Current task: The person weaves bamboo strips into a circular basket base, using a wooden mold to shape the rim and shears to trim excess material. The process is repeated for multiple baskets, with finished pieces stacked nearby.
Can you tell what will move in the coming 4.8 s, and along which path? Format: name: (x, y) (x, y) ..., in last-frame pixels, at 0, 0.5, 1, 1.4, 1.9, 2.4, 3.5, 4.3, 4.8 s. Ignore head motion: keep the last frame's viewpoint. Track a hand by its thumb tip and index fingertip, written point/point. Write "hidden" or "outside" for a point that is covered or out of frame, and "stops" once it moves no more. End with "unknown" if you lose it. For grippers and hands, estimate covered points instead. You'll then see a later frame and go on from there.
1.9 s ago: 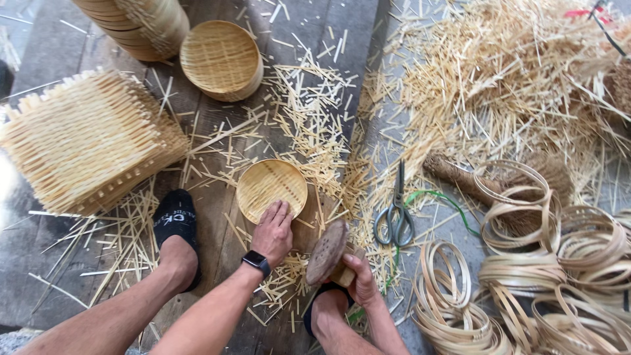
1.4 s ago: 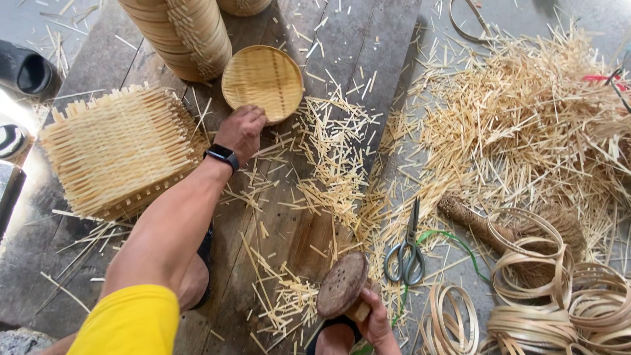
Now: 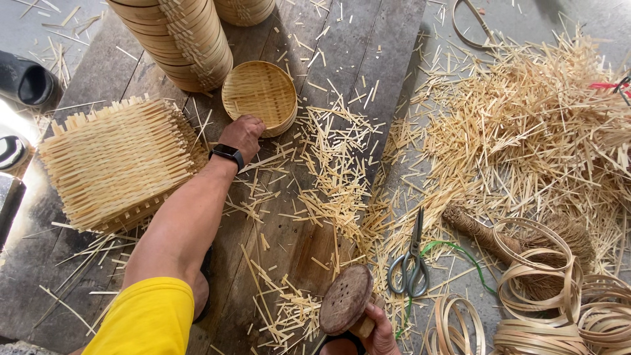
round dark wooden mold: (347, 300) (331, 287) (317, 254) (315, 251) (315, 251) (315, 251) (315, 251) hidden hidden
square woven bamboo mat: (116, 161) (116, 161) (116, 161) (115, 158) (112, 157) (114, 159) (260, 184) (323, 250) (328, 257)
left hand: (251, 131)/(262, 128) (316, 245)/(315, 249) (212, 199)/(203, 168) (132, 194)/(126, 178) (111, 198)/(110, 176) (143, 206)/(139, 201) (248, 234)/(261, 217) (284, 240)/(272, 223) (280, 227)/(256, 203)
right hand: (370, 302)/(352, 294) (358, 290)/(337, 271) (344, 274)/(334, 277) (349, 281)/(338, 282) (350, 278)/(340, 277) (350, 279)/(341, 277) (373, 269)/(353, 263) (358, 266)/(360, 256) (460, 344)/(460, 340)

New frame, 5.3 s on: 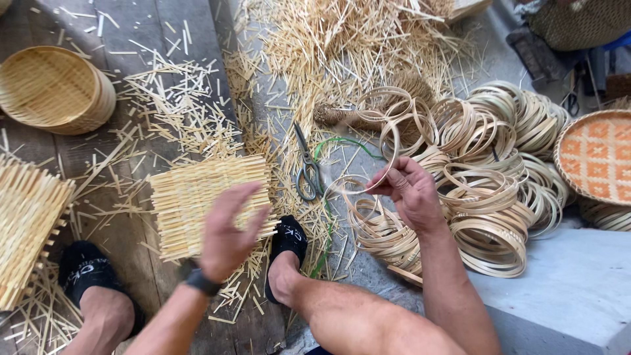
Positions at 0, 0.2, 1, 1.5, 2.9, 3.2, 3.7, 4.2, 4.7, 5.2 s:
thin bamboo ring: (365, 153) (328, 178) (253, 286) (186, 205) (211, 223) (206, 208) (212, 207) (214, 207) (215, 206) (206, 211)
left hand: (265, 210)/(257, 185) (310, 229)/(312, 213) (185, 181)/(207, 234) (118, 189)/(161, 195) (163, 195)/(164, 210) (159, 197)/(164, 199) (175, 211)/(171, 204) (178, 211)/(171, 205) (178, 212)/(172, 207) (170, 218)/(165, 214)
right hand: (390, 173)/(384, 171) (375, 171)/(366, 172) (220, 229)/(222, 226) (199, 262)/(202, 252) (231, 182)/(254, 197) (242, 188)/(244, 187) (244, 194)/(243, 186) (247, 194)/(248, 187) (246, 195)/(249, 189) (229, 199)/(236, 186)

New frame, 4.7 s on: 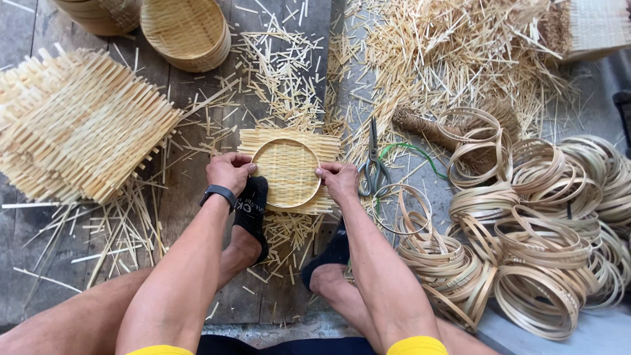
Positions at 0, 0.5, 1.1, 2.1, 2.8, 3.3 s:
dark metal shears: (374, 164) (374, 164) (374, 164) (374, 164) (368, 166) (360, 190)
left hand: (253, 167)/(249, 160) (245, 171)/(241, 165) (283, 139)/(284, 134) (293, 154)/(286, 135) (295, 179)/(253, 153) (296, 193)/(278, 148)
right hand: (317, 172)/(320, 167) (303, 171)/(312, 160) (268, 190)/(270, 153) (354, 131)/(355, 144) (360, 192)/(377, 180) (348, 198)/(360, 199)

